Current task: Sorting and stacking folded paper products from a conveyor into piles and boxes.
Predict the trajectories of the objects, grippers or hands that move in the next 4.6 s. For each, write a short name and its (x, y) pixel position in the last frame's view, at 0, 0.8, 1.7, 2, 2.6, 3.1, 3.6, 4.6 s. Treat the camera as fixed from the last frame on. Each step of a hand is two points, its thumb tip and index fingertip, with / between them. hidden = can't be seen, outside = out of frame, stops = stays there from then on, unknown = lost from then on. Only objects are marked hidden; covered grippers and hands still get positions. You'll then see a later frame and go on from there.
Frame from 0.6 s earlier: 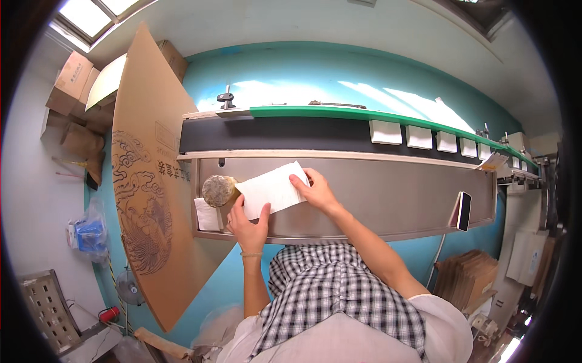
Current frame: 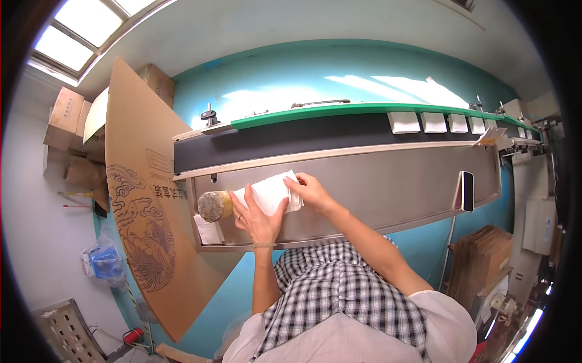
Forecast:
white folded paper stack: (267, 194) (279, 191) (297, 184) (298, 183) (301, 185) (294, 184) (301, 182) (300, 184)
white folded paper stack: hidden hidden hidden hidden hidden (335, 157) (478, 130) (478, 130)
left hand: (287, 202)/(247, 185) (296, 199)/(265, 177) (310, 194)/(279, 170) (318, 197)/(284, 170) (313, 195)/(280, 169) (314, 197)/(285, 170) stops
right hand: (285, 179)/(288, 182) (343, 152)/(342, 152) (335, 162)/(336, 160) (317, 176)/(314, 176) (330, 164)/(331, 163) (335, 158)/(332, 157) (316, 178)/(314, 178) (340, 154)/(339, 152)

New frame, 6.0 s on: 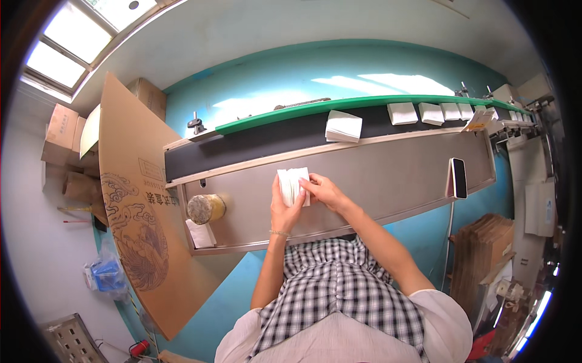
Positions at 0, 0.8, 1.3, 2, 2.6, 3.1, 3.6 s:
white folded paper stack: (288, 186) (276, 138) (291, 129) (302, 136) (319, 125) (319, 125) (366, 117)
white folded paper stack: (344, 126) (369, 124) (388, 119) (416, 118) (383, 143) (328, 166) (310, 125)
white folded paper stack: (301, 184) (331, 129) (347, 125) (335, 120) stops
left hand: (299, 190)/(279, 174) (272, 154)/(274, 139) (289, 145)/(288, 128) (302, 145)/(297, 138) (346, 175)/(312, 137) (325, 176)/(315, 154) (304, 125)/(281, 121)
right hand: (300, 177)/(298, 181) (377, 124)/(389, 123) (352, 131)/(366, 132) (415, 118)/(429, 117) (390, 152)/(400, 136) (343, 169)/(342, 152) (369, 120)/(385, 107)

